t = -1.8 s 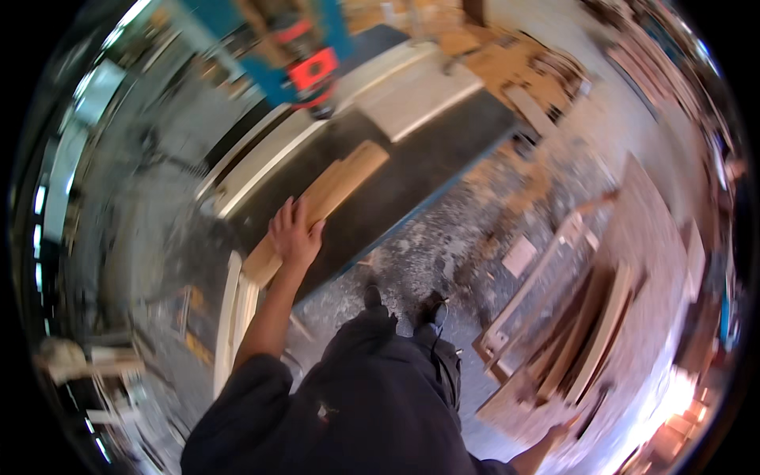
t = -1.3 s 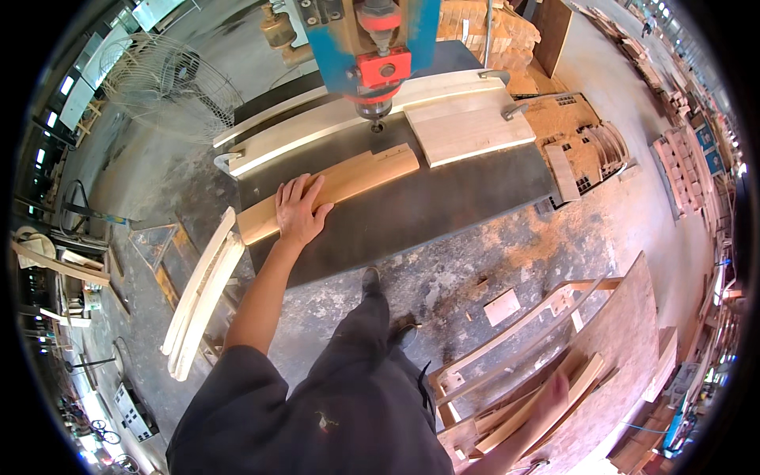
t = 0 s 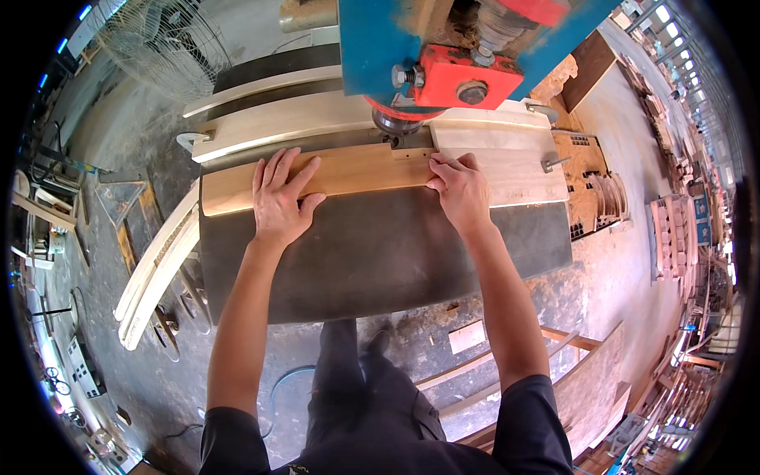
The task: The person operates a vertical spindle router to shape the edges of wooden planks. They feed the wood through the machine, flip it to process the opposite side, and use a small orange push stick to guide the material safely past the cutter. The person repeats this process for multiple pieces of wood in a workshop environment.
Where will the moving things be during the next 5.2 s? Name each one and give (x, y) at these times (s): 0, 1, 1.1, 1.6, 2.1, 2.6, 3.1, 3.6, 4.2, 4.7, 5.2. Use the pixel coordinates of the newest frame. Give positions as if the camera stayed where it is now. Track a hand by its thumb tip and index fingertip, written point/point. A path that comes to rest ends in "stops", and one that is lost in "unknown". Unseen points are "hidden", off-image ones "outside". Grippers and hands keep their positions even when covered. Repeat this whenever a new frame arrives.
notched wooden plank: (321, 176) (321, 167) (320, 165) (320, 163) (318, 159) (319, 154) (316, 152) (316, 153) (317, 153) (319, 153) (321, 159)
left hand: (316, 196)/(316, 160) (317, 186)/(317, 153) (317, 185)/(317, 151) (318, 181)/(317, 148) (319, 177)/(317, 145) (320, 173)/(317, 141) (322, 170)/(317, 140) (240, 165)/(206, 160) (238, 166)/(210, 160) (238, 168)/(211, 161) (238, 174)/(210, 168)
right hand: (430, 183)/(433, 163) (432, 175)/(431, 154) (431, 174)/(430, 152) (432, 170)/(432, 150) (431, 166)/(430, 146) (429, 162)/(429, 143) (427, 157)/(428, 142) (427, 159)/(428, 146) (426, 161)/(429, 149) (426, 162)/(429, 151) (427, 170)/(430, 157)

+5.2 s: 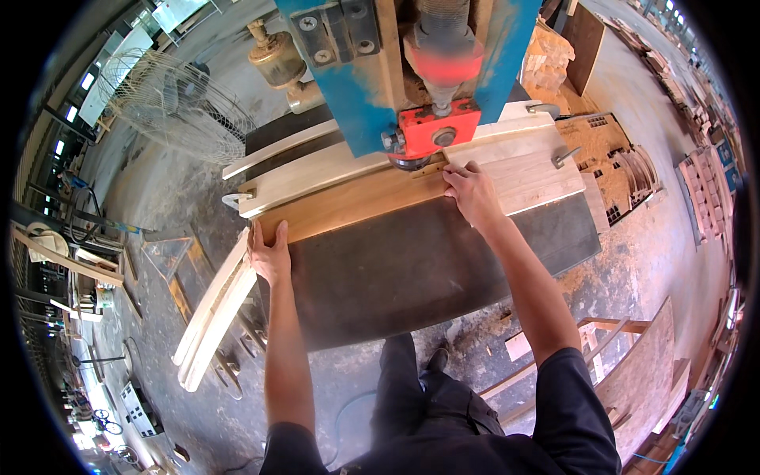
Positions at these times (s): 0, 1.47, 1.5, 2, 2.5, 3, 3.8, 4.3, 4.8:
notched wooden plank: (354, 199) (358, 295) (353, 298) (334, 330) (330, 380) (283, 395) (267, 397) (280, 401) (328, 424)
left hand: (283, 223)/(256, 221) (384, 311)/(373, 278) (382, 312)/(372, 282) (356, 339)/(339, 310) (342, 394)/(335, 370) (293, 406)/(281, 387) (275, 407)/(261, 391) (281, 414)/(267, 396) (309, 430)/(300, 408)
right hand: (449, 191)/(449, 179) (353, 295)/(355, 277) (336, 295)/(336, 277) (250, 375)/(245, 361) (260, 386)/(256, 372) (261, 378)/(260, 364) (267, 375)/(268, 362) (308, 396)/(315, 388) (354, 444)/(365, 430)

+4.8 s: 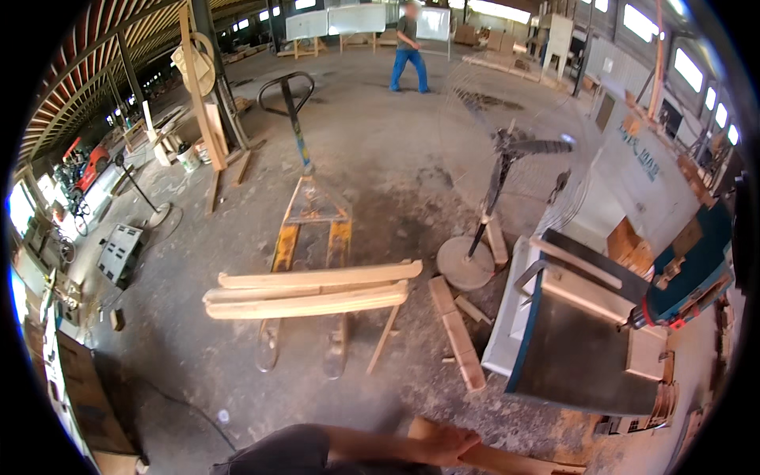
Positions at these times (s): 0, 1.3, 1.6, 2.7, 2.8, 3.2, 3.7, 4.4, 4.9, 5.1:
notched wooden plank: (496, 458) outside outside outside outside outside outside outside outside outside
left hand: (461, 460)/(478, 439) outside outside outside outside outside outside outside outside outside
right hand: outside/(525, 469) outside outside outside outside unknown

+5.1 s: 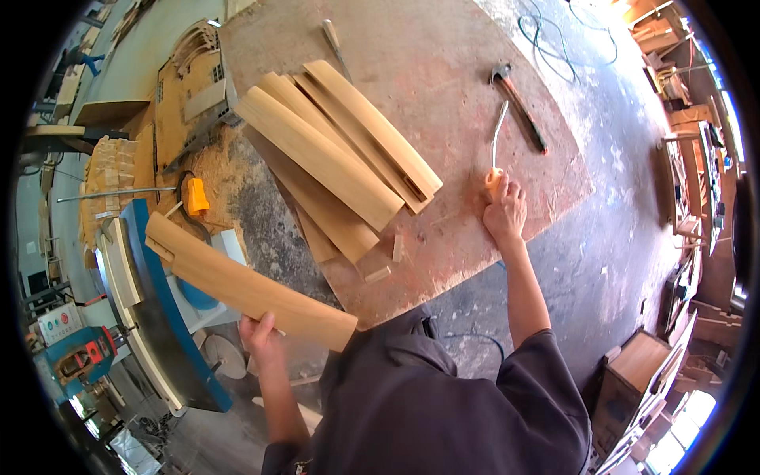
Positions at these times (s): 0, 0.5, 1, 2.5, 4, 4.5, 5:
notched wooden plank: (247, 289) (222, 308) (230, 330) (442, 132) stops
curved wooden plank: (321, 157) (321, 157) (321, 157) (321, 157) (198, 371) (191, 377) (183, 375)
orange air blow gun: (495, 186) (537, 285) (478, 356) (520, 195) (434, 309) (422, 305) (412, 301)
left hand: (269, 313)/(257, 291) (248, 331)/(236, 308) (254, 354)/(241, 333) (445, 154)/(437, 142) (220, 381)/(199, 380) (211, 386)/(193, 385) (206, 382)/(189, 379)
right hand: (491, 194)/(504, 170) (533, 304)/(542, 288) (478, 370)/(484, 350) (510, 199)/(524, 179) (263, 333)/(249, 327) (504, 191)/(510, 170) (447, 242)/(446, 216)

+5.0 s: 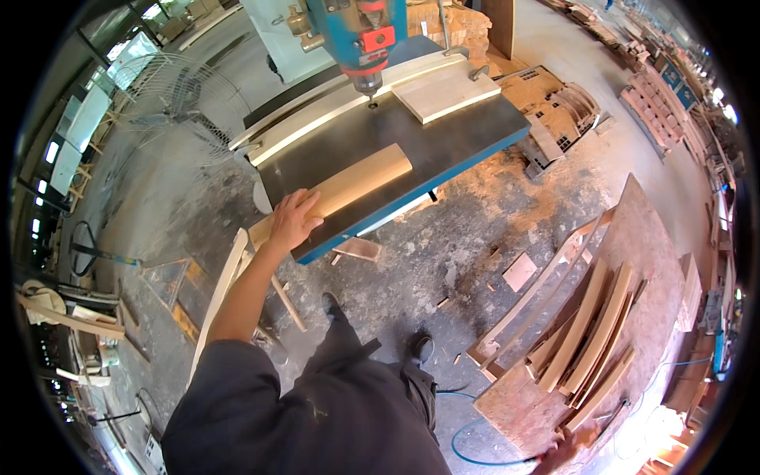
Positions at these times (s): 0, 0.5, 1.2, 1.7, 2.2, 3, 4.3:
curved wooden plank: (335, 194) (321, 172) (300, 157) (287, 146) (292, 141) (295, 137) (301, 133)
orange air blow gun: (576, 437) (311, 200) (286, 149) (273, 136) (278, 130) (284, 126) (290, 120)
left hand: (319, 221)/(317, 194) (306, 220)/(305, 190) (270, 216)/(271, 189) (251, 210)/(262, 198) (264, 210)/(274, 189) (266, 202)/(278, 184) (271, 199)/(283, 181)
right hand: (567, 427)/(578, 418) (350, 233)/(367, 222) (305, 182)/(317, 167) (301, 169)/(312, 155) (311, 163)/(320, 150) (313, 156)/(332, 150) (318, 151)/(334, 147)

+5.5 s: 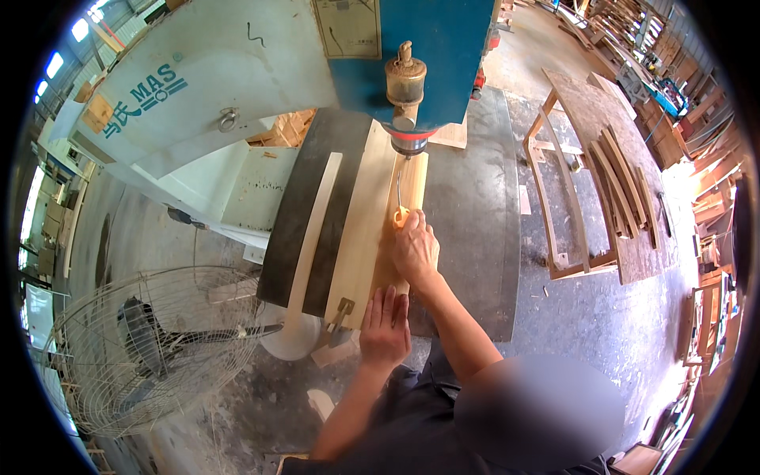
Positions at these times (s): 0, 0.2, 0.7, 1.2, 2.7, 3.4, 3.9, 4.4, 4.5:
curved wooden plank: (401, 228) (401, 227) (402, 223) (404, 220) (403, 211) (403, 217) (398, 246) stops
orange air blow gun: (401, 218) (402, 217) (402, 214) (404, 211) (404, 201) (401, 202) (392, 225) (392, 228) (394, 221)
left hand: (406, 320)/(404, 294) (405, 319)/(404, 294) (407, 316)/(405, 289) (407, 310)/(406, 285) (409, 298)/(409, 272) (406, 301)/(407, 274) (396, 341)/(395, 309) (398, 334)/(396, 309) (399, 328)/(398, 303)
right hand: (403, 234)/(411, 219) (403, 233)/(412, 218) (404, 230)/(414, 215) (405, 226)/(415, 211) (405, 215)/(415, 202) (399, 217)/(415, 206) (397, 247)/(409, 228) (392, 250)/(405, 234) (391, 243)/(406, 229)

